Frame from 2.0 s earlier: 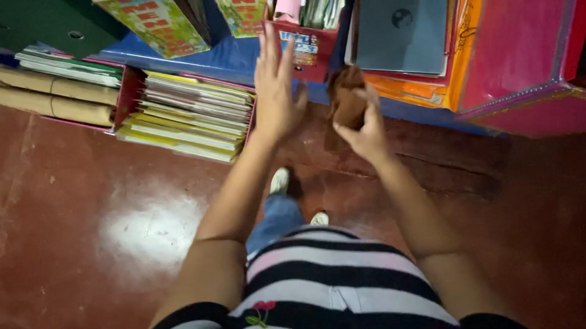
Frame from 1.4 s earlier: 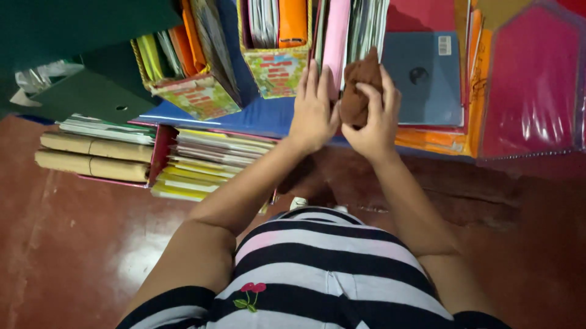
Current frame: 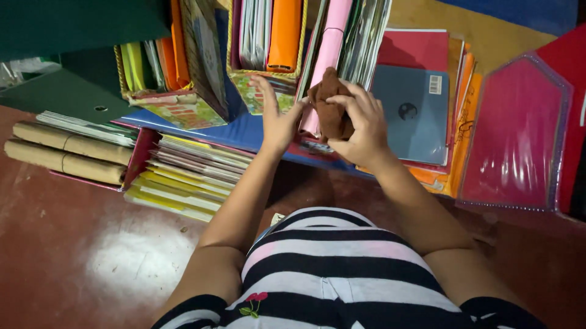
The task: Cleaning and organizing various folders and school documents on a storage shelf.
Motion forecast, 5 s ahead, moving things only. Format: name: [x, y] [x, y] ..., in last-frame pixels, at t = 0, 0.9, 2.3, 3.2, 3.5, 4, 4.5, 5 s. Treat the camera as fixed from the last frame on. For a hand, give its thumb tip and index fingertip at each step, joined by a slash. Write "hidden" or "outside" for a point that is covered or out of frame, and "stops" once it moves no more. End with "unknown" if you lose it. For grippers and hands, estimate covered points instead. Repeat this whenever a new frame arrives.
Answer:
brown cleaning cloth: [330, 105] [334, 101] [337, 97] [339, 97] [338, 96] [383, 78] [388, 95] [357, 104]
red file box with folders and pink roll: [341, 69] [344, 82] [328, 107] [326, 108] [331, 103] [332, 91] [336, 87] [322, 88]
patterned file holder with white papers and orange roll: [266, 50] [248, 61] [260, 77] stops
left hand: [304, 102]/[259, 75] [292, 98]/[285, 79] [281, 142]/[285, 149] [281, 146]/[282, 145] [283, 123]/[283, 120] [365, 149]/[358, 109] [358, 126]/[360, 106] [335, 121]/[336, 102]
right hand: [328, 133]/[332, 100] [325, 128]/[335, 97] [332, 121]/[338, 93] [331, 119]/[339, 93] [331, 119]/[338, 93] [387, 97]/[388, 82] [389, 109]/[395, 87] [351, 123]/[365, 92]

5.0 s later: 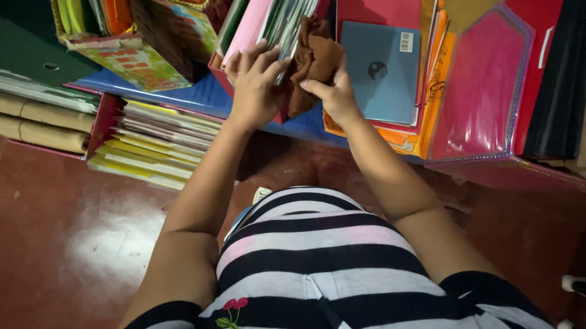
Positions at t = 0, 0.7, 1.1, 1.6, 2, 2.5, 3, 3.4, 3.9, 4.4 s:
brown cleaning cloth: [313, 62] [328, 67] [315, 45] outside outside outside outside [261, 2] outside outside
red file box with folders and pink roll: [270, 41] [273, 43] [275, 33] outside outside outside outside outside outside [262, 12]
left hand: [289, 81]/[288, 59] [257, 61]/[249, 36] [249, 47]/[237, 28] [246, 34]/[236, 21] [246, 56]/[237, 25] [246, 45]/[240, 23] [246, 37]/[233, 24] [231, 43]/[227, 26] [249, 52]/[255, 47] [245, 48]/[232, 30]
right hand: [308, 85]/[321, 48] [323, 85]/[337, 46] [315, 73]/[315, 44] [260, 36]/outside [259, 42]/outside [262, 38]/outside [268, 35]/outside [264, 50]/outside [276, 43]/outside [280, 20]/outside

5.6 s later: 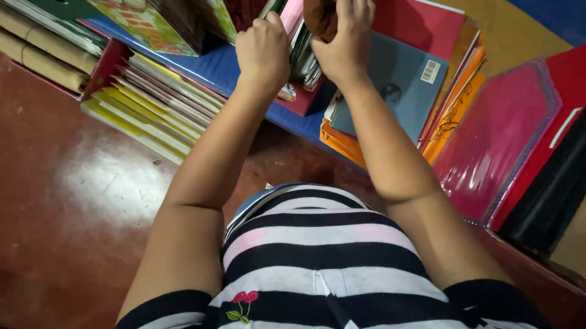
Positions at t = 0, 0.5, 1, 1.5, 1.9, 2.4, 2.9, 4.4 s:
brown cleaning cloth: [320, 16] [322, 22] [326, 25] [329, 17] [347, 23] [353, 38] [350, 46] [355, 105]
red file box with folders and pink roll: [302, 46] [303, 54] [304, 57] [305, 37] [291, 31] [299, 36] [296, 38] [283, 40]
left hand: [273, 39]/[268, 31] [281, 41]/[277, 31] [284, 29]/[286, 19] [281, 40]/[276, 30] [310, 66]/[306, 26] [262, 56]/[259, 44] [272, 50]/[257, 41] [309, 78]/[313, 41]
right hand: [321, 35]/outside [316, 38]/outside [320, 28]/[333, 8] [318, 47]/[337, 6] [324, 45]/[360, 14] [342, 48]/[367, 18] [341, 52]/[372, 23] [340, 49]/[339, 14]

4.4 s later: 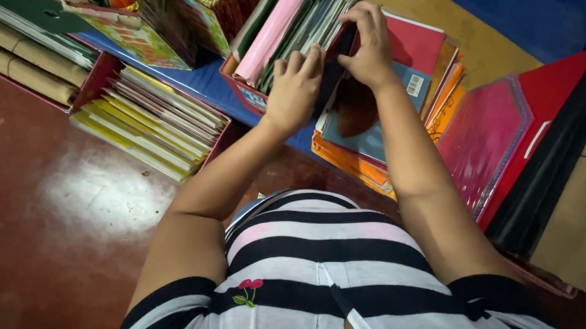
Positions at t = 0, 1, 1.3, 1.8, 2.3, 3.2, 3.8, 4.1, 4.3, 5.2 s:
red file box with folders and pink roll: [291, 44] [279, 47] [277, 49] [290, 24] stops
stack of printed documents: [316, 32] [316, 32] [316, 32] [308, 31] [314, 3] outside outside outside outside outside
left hand: [314, 80]/[318, 45] [294, 82]/[298, 54] [293, 80]/[293, 53] [304, 74]/[300, 55] [304, 76]/[305, 56] [306, 88]/[301, 51] [305, 87]/[306, 51] [301, 59]/[296, 45] [295, 45]/[287, 42] [285, 27]/[277, 15]
right hand: [342, 54]/[343, 22] [316, 60]/[323, 35] [332, 42]/[329, 27] [331, 29]/[332, 21] [339, 32]/[332, 14] [339, 36]/[333, 26] [337, 33]/[341, 28] [331, 32]/[330, 20] [329, 28]/[323, 21] outside

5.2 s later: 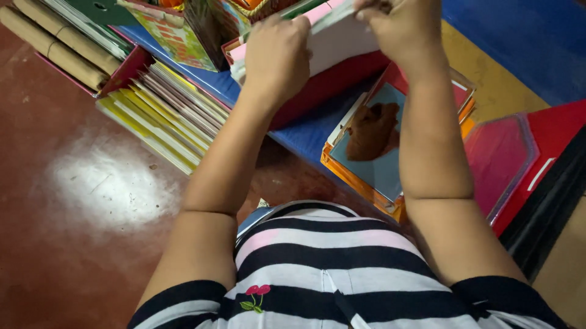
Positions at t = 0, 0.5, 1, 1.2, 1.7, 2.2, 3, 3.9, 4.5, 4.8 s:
brown cleaning cloth: [372, 131] [372, 131] [372, 131] [372, 131] [372, 131] [367, 129] [384, 53] outside outside outside
stack of printed documents: [334, 38] [349, 37] [313, 44] [314, 57] [312, 55] [312, 49] [343, 21] [320, 16] [315, 14] [312, 13]
right hand: [360, 14]/[357, 5] outside/[388, 9] [383, 29]/[372, 18] [357, 60]/[347, 69] [375, 61]/[398, 35] [346, 130]/[361, 106] [355, 67]/[384, 36] [307, 2]/[319, 3] outside outside

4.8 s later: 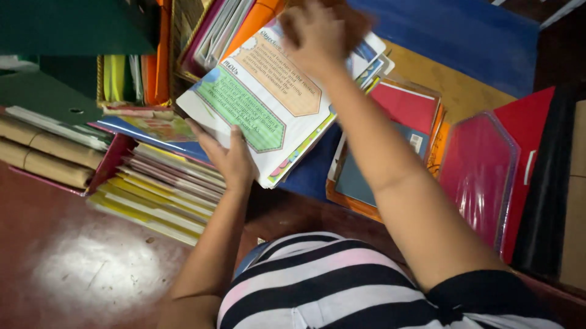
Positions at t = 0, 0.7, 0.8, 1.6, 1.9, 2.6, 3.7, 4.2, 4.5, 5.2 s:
brown cleaning cloth: [334, 20] [249, 71] [222, 109] [259, 119] [341, 28] [258, 14] [333, 78] [399, 91] [344, 124] [354, 132]
stack of printed documents: [284, 87] [291, 92] [290, 90] [291, 87] [279, 87] [284, 89] [269, 95] [282, 94] [281, 85] [292, 87]
left hand: [235, 131]/[191, 121] [202, 143]/[196, 123] [200, 142]/[195, 124] [214, 129]/[194, 120] [217, 136]/[194, 120] [215, 134]/[198, 118] [306, 136]/[298, 119] [300, 122]/[297, 112] [273, 89]/[270, 83] [244, 68]/[235, 67]
right hand: [285, 40]/[288, 15] [226, 103]/[211, 85] [221, 157]/[195, 133] [254, 169]/[228, 141] [303, 40]/[301, 15] [256, 37]/[242, 15] [297, 100]/[296, 85] [405, 82]/[406, 66] [368, 106]/[353, 95] [355, 109]/[347, 108]

